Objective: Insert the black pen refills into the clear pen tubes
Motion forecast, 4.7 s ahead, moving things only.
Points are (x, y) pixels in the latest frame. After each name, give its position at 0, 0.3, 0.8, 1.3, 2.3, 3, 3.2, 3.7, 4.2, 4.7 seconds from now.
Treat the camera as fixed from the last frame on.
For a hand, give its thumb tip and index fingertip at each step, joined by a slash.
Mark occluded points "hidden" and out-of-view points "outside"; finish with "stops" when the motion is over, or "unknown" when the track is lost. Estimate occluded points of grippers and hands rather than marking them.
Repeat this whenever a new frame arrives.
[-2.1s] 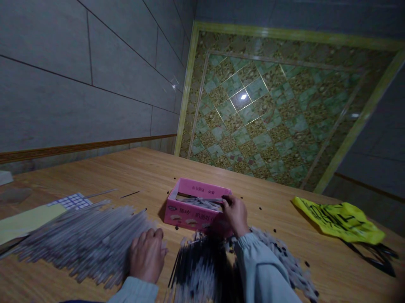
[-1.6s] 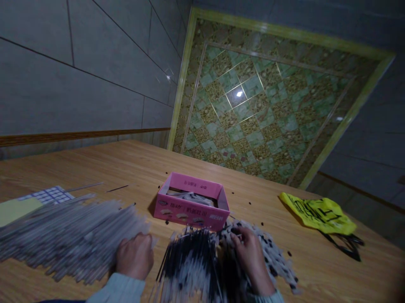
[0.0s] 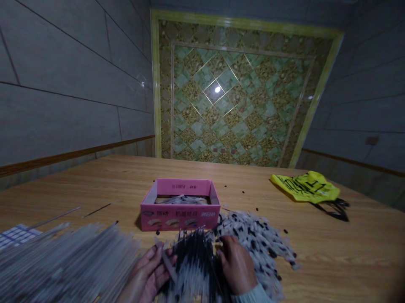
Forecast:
clear pen tube: (168, 264) (165, 254) (159, 252) (158, 250) (167, 250) (168, 251) (168, 251) (166, 252) (167, 254) (169, 256)
small pen tip: hidden hidden hidden hidden hidden hidden hidden (203, 249) (197, 256) (194, 261)
left hand: (167, 256)/(164, 245) (163, 252)/(160, 241) (155, 250)/(156, 237) (155, 248)/(154, 236) (160, 256)/(163, 245) (162, 257)/(163, 248) (162, 256)/(163, 248) (164, 255)/(162, 248) (168, 250)/(165, 250) (170, 251)/(166, 250)
right hand: (225, 252)/(221, 243) (226, 280)/(223, 274) unknown

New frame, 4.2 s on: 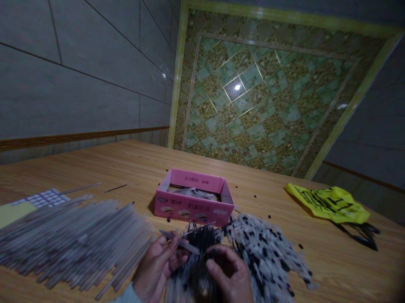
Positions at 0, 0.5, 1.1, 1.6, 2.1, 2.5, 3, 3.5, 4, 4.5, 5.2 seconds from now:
clear pen tube: (181, 242) (183, 245) (183, 245) (184, 247) (184, 247) (186, 249) (185, 248) (184, 247) (184, 249) (183, 248) (181, 244)
small pen tip: (211, 252) (209, 256) (208, 257) (209, 258) (210, 257) (208, 261) hidden hidden hidden hidden hidden
left hand: (182, 239)/(178, 238) (185, 240)/(180, 239) (185, 240)/(179, 240) (188, 242)/(180, 241) (188, 242)/(179, 242) (190, 246)/(181, 244) (188, 244)/(180, 242) (187, 242)/(179, 242) (187, 243)/(180, 243) (188, 244)/(182, 244) (187, 241)/(186, 241)
right hand: (209, 263)/(208, 256) (208, 263)/(207, 261) (208, 262)/(207, 263) (210, 260)/(208, 261) (210, 260)/(208, 261) (212, 255)/(209, 274) (211, 259)/(208, 275) (208, 263)/(207, 269) (208, 263)/(207, 272) (207, 260)/(209, 284) (219, 249)/(218, 267)

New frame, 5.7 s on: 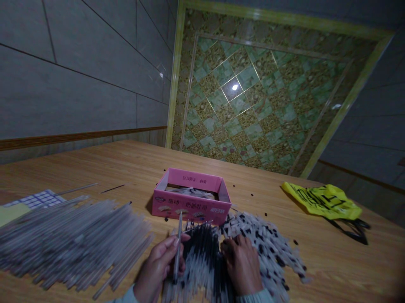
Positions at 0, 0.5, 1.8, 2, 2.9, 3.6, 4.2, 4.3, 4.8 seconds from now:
clear pen tube: (178, 247) (189, 255) (192, 263) (192, 264) (217, 225) (203, 193) hidden hidden hidden
clear and black pen cap: hidden (221, 240) (212, 253) (212, 254) (234, 235) hidden hidden hidden hidden
clear pen tube: hidden hidden hidden hidden hidden (170, 232) (175, 258) (176, 257) (179, 252)
left hand: (182, 239)/(187, 238) (193, 260)/(199, 252) (192, 264)/(197, 276) (190, 265)/(198, 274) (146, 249)/(148, 241) (165, 235)/(172, 228) (182, 236)/(177, 230) (182, 237)/(176, 230) (184, 245)/(181, 232)
right hand: (229, 250)/(225, 250) (226, 238)/(226, 237) (211, 252)/(213, 251) (210, 253)/(211, 252) (238, 235)/(238, 233) (220, 192)/(219, 189) (248, 253)/(244, 253) (252, 256)/(248, 256) (246, 260)/(243, 256)

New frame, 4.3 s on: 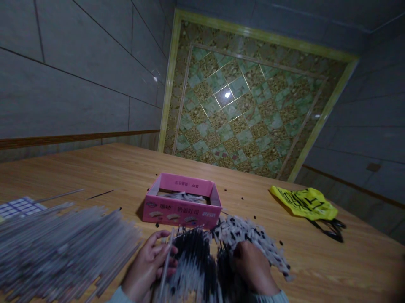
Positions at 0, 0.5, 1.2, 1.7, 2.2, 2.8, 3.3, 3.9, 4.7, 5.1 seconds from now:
clear pen tube: (167, 262) (171, 257) (173, 259) (171, 260) (167, 246) (166, 244) (167, 245) (163, 239) (169, 246) (169, 246)
black pen refill: hidden hidden hidden hidden (219, 242) (212, 250) (199, 255) hidden hidden hidden
left hand: (173, 241)/(167, 235) (176, 249)/(172, 237) (178, 255)/(177, 242) (179, 252)/(176, 242) (165, 240)/(162, 239) (163, 243)/(164, 239) (167, 247)/(166, 241) (160, 245)/(162, 238) (168, 251)/(168, 243) (169, 250)/(169, 244)
right hand: (241, 257)/(237, 257) (235, 262)/(233, 259) (216, 245)/(205, 233) (216, 248)/(208, 249) (224, 243)/(227, 237) (220, 255)/(221, 249) (211, 260)/(210, 259) (229, 240)/(226, 238) (233, 247)/(230, 252) (226, 246)/(223, 246)

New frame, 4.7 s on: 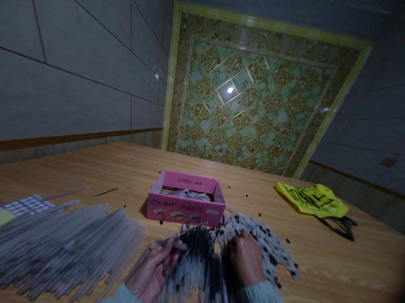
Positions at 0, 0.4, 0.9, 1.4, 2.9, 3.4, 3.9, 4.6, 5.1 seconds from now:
small pen tip: hidden hidden (202, 245) (199, 247) (198, 251) (198, 251) (202, 248) (198, 252) (195, 257)
left hand: (172, 249)/(171, 241) (173, 248)/(172, 242) (174, 245)/(173, 241) (178, 244)/(174, 242) stops
right hand: (238, 245)/(235, 250) (230, 244)/(227, 244) (203, 252)/(200, 248) (199, 258)/(198, 251) (196, 258)/(196, 254) (197, 256)/(198, 253) (199, 252)/(199, 254) (197, 259)/(195, 256) (197, 260)/(194, 261)

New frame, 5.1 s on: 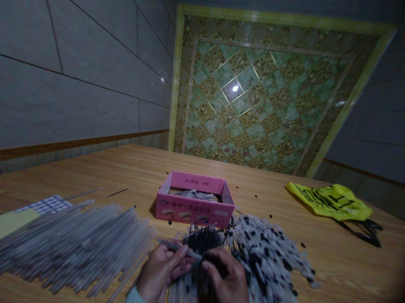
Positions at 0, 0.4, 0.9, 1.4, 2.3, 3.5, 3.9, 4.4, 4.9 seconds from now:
clear pen tube: (180, 250) (180, 249) (181, 251) (183, 251) (183, 249) (201, 266) (199, 263) (202, 268) (202, 269)
clear and black pen cap: hidden hidden hidden hidden hidden (223, 249) (224, 243) (222, 251) (221, 258)
left hand: (190, 246)/(181, 248) (190, 247)/(182, 248) (191, 248)/(184, 250) (191, 247)/(183, 249) (189, 243)/(189, 244) (200, 266)/(207, 281) (198, 261)/(203, 275) (200, 267)/(203, 282) (202, 269)/(201, 291)
right hand: (207, 263)/(204, 263) (208, 257)/(205, 266) (206, 261)/(206, 275) (206, 262)/(206, 276) (254, 265)/(245, 259) (225, 238)/(221, 240) (227, 245)/(224, 242) (228, 251)/(220, 251) (223, 257)/(217, 259)

